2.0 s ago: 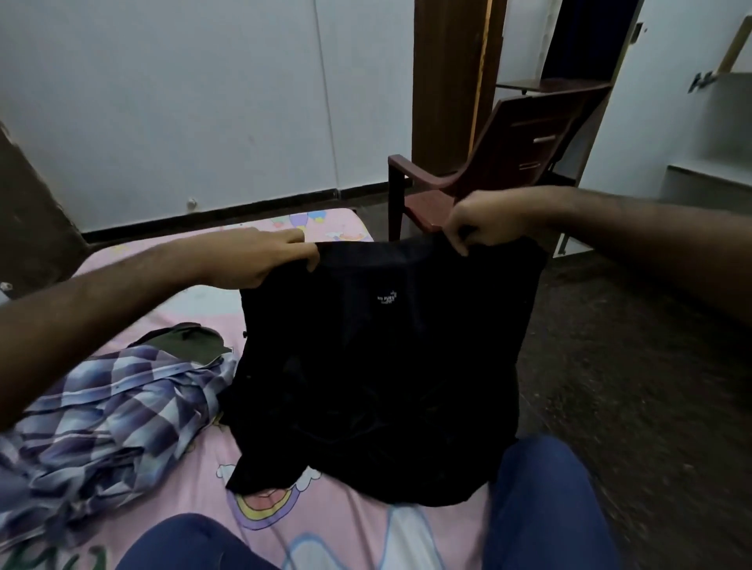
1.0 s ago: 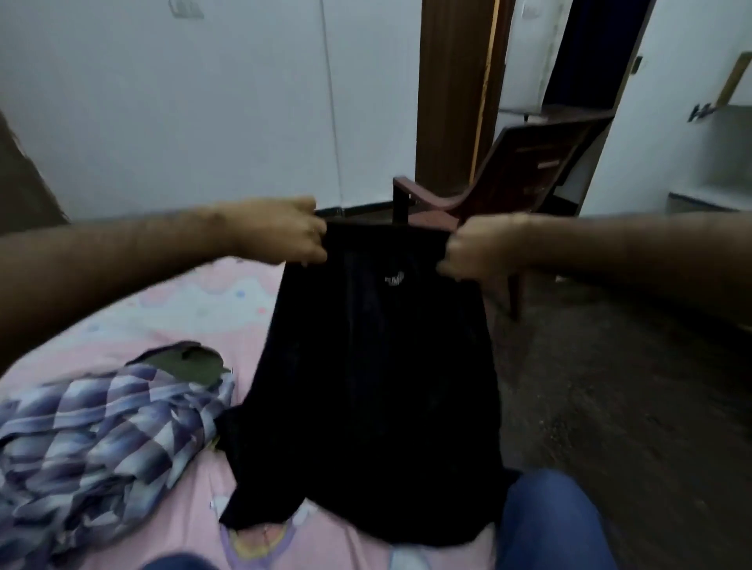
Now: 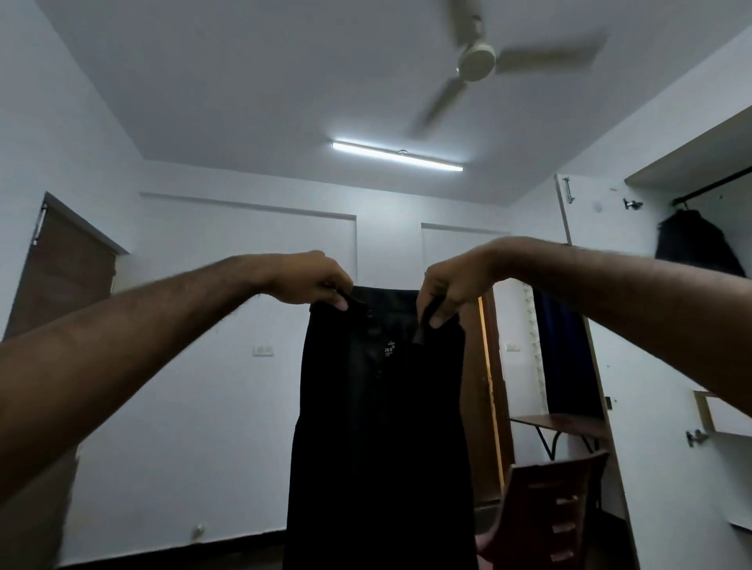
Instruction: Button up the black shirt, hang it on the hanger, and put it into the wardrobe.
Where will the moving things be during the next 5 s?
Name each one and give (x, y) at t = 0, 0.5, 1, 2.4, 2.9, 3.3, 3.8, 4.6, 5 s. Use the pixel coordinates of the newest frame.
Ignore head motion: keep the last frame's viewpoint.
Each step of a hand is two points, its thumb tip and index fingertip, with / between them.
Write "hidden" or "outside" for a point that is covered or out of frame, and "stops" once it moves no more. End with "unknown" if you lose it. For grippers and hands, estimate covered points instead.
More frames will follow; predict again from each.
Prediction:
black long-sleeved shirt: (378, 470) (352, 479) (332, 496) (309, 498) (268, 501) (280, 514) (298, 516) (270, 563) outside
left hand: (344, 306)/(335, 307) (324, 308)/(302, 309) (318, 323)/(322, 321) (270, 323)/(250, 322) (229, 323)/(207, 326) (226, 419)/(202, 374) (191, 370)/(196, 362) (203, 390)/(190, 412) (210, 539)/(217, 521)
right hand: (437, 325)/(428, 334) (375, 305)/(377, 313) (345, 331)/(355, 342) (372, 302)/(380, 296) (349, 295)/(353, 292) (328, 298)/(335, 301) (342, 311)/(347, 307) (325, 396)/(336, 392) (301, 553)/(303, 523)

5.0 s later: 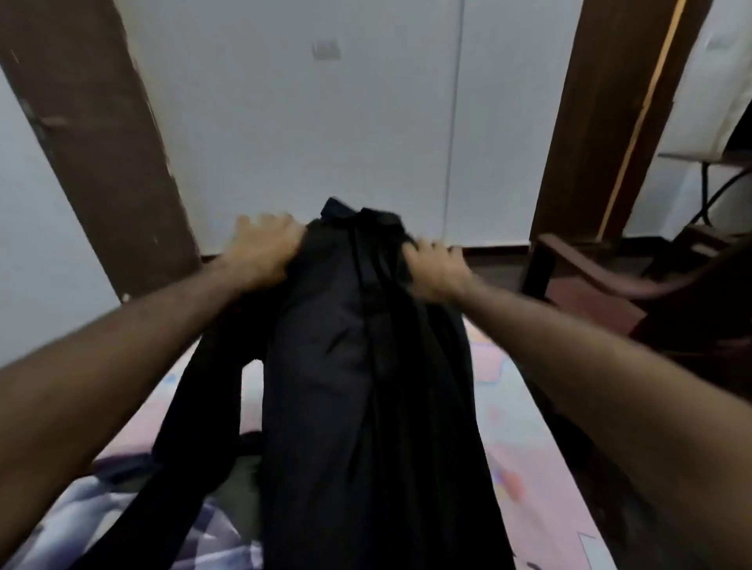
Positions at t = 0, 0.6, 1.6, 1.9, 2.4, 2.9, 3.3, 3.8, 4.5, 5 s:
black long-sleeved shirt: (364, 411) (365, 457) (365, 493) (367, 489) (383, 515) (399, 526) (388, 518) (380, 516) (353, 536) (362, 548)
left hand: (284, 260)/(289, 240) (305, 515)/(335, 475) outside outside outside outside outside outside outside outside
right hand: (410, 286)/(410, 252) (495, 439)/(486, 428) outside outside outside outside outside outside (416, 564)/(392, 539) outside

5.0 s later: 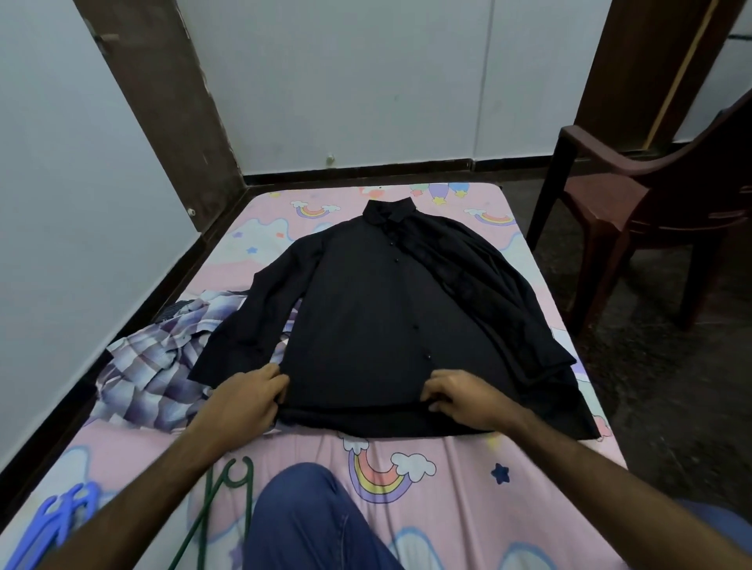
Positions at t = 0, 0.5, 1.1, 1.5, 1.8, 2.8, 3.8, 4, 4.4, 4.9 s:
black long-sleeved shirt: (399, 303) (401, 310) (409, 314) (417, 323) (426, 337) (422, 332) (417, 336) stops
left hand: (270, 408)/(272, 406) (260, 420)/(269, 425) (380, 436)/(393, 418) (395, 451)/(398, 452) (416, 470)/(421, 462) (433, 415)/(433, 412) (425, 406)/(426, 402) (431, 408)/(431, 405) stops
right hand: (434, 410)/(424, 403) (440, 447)/(433, 430) (525, 448)/(511, 429) (529, 429)/(502, 422) (558, 467)/(532, 458) (545, 368)/(533, 362) (436, 419)/(453, 400) (459, 417)/(459, 407) (449, 410)/(465, 403) (443, 405)/(449, 409)

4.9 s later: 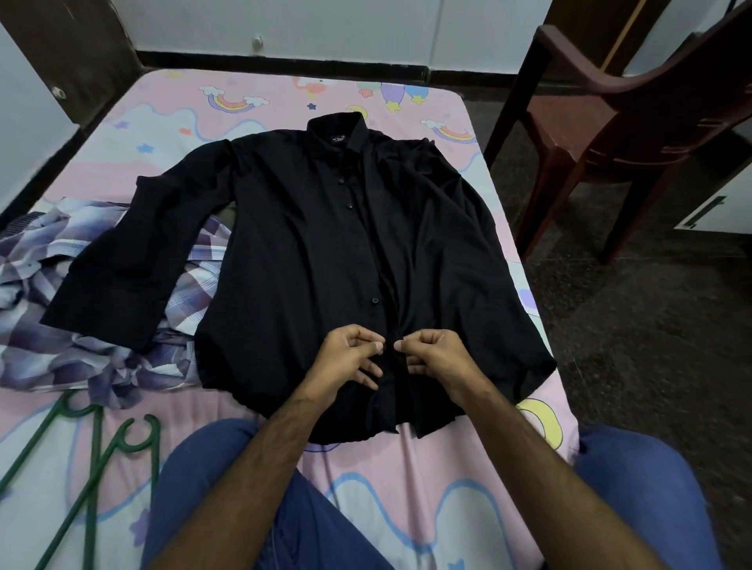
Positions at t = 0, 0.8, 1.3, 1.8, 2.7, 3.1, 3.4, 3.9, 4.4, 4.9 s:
left hand: (380, 345)/(381, 345) (381, 350)/(378, 345) (381, 342)/(380, 344) (377, 346)/(368, 333) (371, 306)/(374, 297) (375, 306)/(375, 300) (376, 300)/(376, 299) stops
right hand: (393, 346)/(399, 349) (390, 349)/(390, 349) (386, 351)/(389, 353) (389, 350)/(390, 350) (383, 301)/(395, 292) (395, 296)/(400, 300) (395, 299)/(409, 301) (385, 298)/(391, 299) (379, 298)/(383, 302) (382, 301)/(382, 303)

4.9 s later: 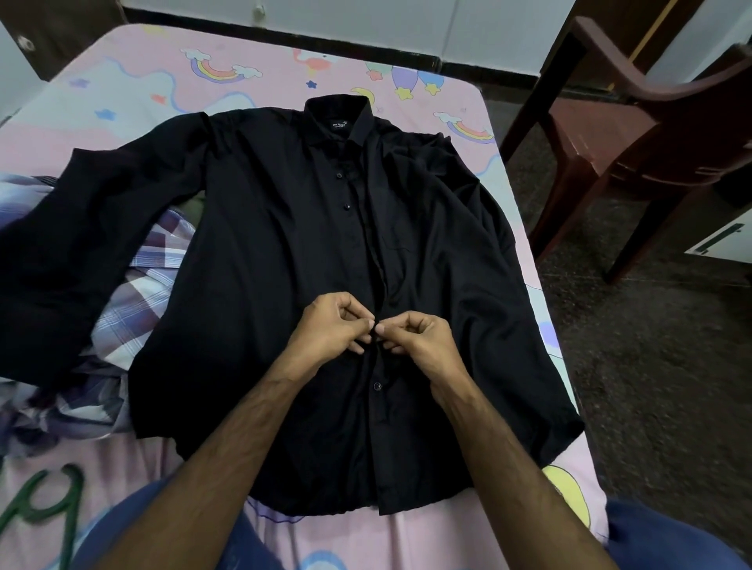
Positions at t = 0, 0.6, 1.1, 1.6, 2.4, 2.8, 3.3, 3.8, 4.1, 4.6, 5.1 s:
black long-sleeved shirt: (361, 280) (359, 281) (360, 281) (360, 281) (362, 280) (361, 280) (362, 279) (362, 280) (363, 290) (376, 294) (379, 304)
left hand: (372, 322)/(369, 320) (365, 323)/(355, 309) (366, 321)/(356, 310) (363, 324)/(353, 311) (378, 329)/(373, 318) (375, 325)/(372, 317) (364, 319)/(354, 307) (375, 323)/(361, 301) (363, 336)/(378, 309) (379, 515)/(390, 402) (326, 454)/(358, 418)
right hand: (378, 328)/(378, 330) (372, 329)/(379, 329) (370, 329)/(379, 333) (378, 333)/(377, 330) (378, 331)/(382, 334) (377, 328)/(383, 331) (375, 328)/(380, 330) (385, 328)/(382, 331) (478, 345)/(476, 320) (570, 365)/(554, 345) (506, 440)/(512, 369)

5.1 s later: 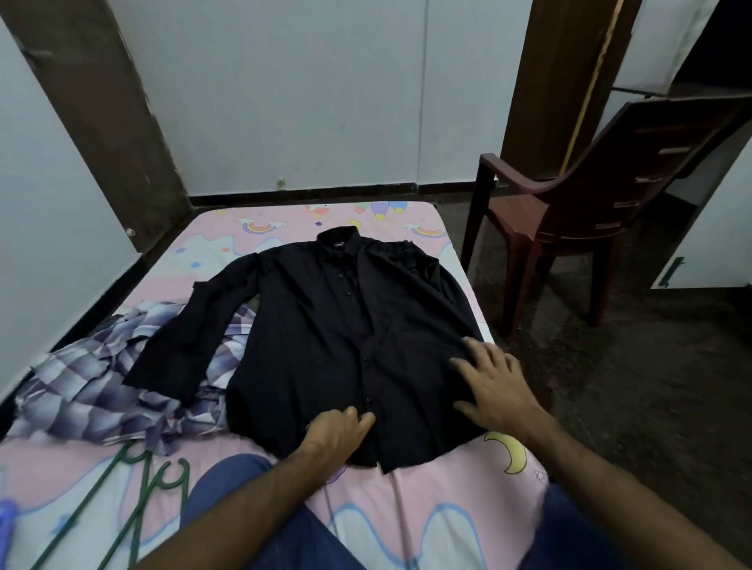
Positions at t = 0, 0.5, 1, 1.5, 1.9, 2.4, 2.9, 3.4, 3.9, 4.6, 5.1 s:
black long-sleeved shirt: (362, 335) (354, 344) (367, 372) (362, 370) (363, 359) (360, 356) (357, 353) (357, 354) (357, 353) (359, 356) (359, 364)
left hand: (341, 436)/(361, 414) (329, 452)/(333, 460) (351, 375)/(362, 378) (347, 323)/(350, 316) (358, 322)/(354, 319) (352, 316)/(350, 315) (352, 314)/(353, 314) (354, 315)/(354, 315) (353, 310)/(353, 315) (350, 318)/(343, 311) (349, 326)/(350, 316)
right hand: (455, 408)/(453, 364) (462, 415)/(450, 416) (413, 383)/(406, 393) (357, 316)/(375, 310) (372, 299)/(374, 301) (364, 316)/(366, 315) (360, 307)/(363, 309) (357, 312)/(359, 315) (356, 315)/(358, 315) (358, 315)/(359, 316) (358, 330)/(360, 316)

